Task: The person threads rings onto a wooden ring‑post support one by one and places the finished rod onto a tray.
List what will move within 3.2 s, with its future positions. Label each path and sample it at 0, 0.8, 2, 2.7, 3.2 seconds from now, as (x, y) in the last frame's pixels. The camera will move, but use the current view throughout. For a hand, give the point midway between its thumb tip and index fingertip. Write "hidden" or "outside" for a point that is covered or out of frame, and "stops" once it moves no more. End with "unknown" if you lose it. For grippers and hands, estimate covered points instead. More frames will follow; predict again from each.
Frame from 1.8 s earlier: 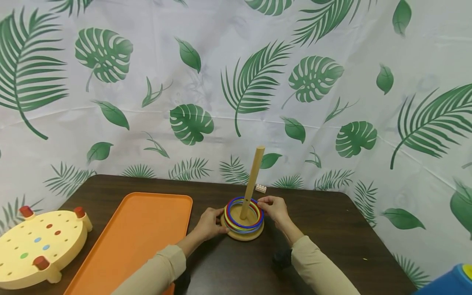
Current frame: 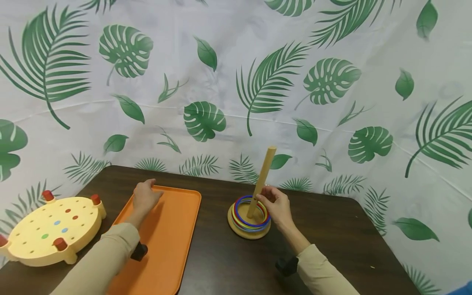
wooden ring post with colored rings: (253, 208) (253, 208) (265, 205) (262, 207) (256, 212)
orange plastic tray: (153, 235) (153, 235) (194, 237) (241, 240) (246, 242)
left hand: (161, 186) (136, 194) (172, 199) (212, 201) (217, 201)
right hand: (261, 194) (259, 193) (274, 187) (271, 191) (264, 196)

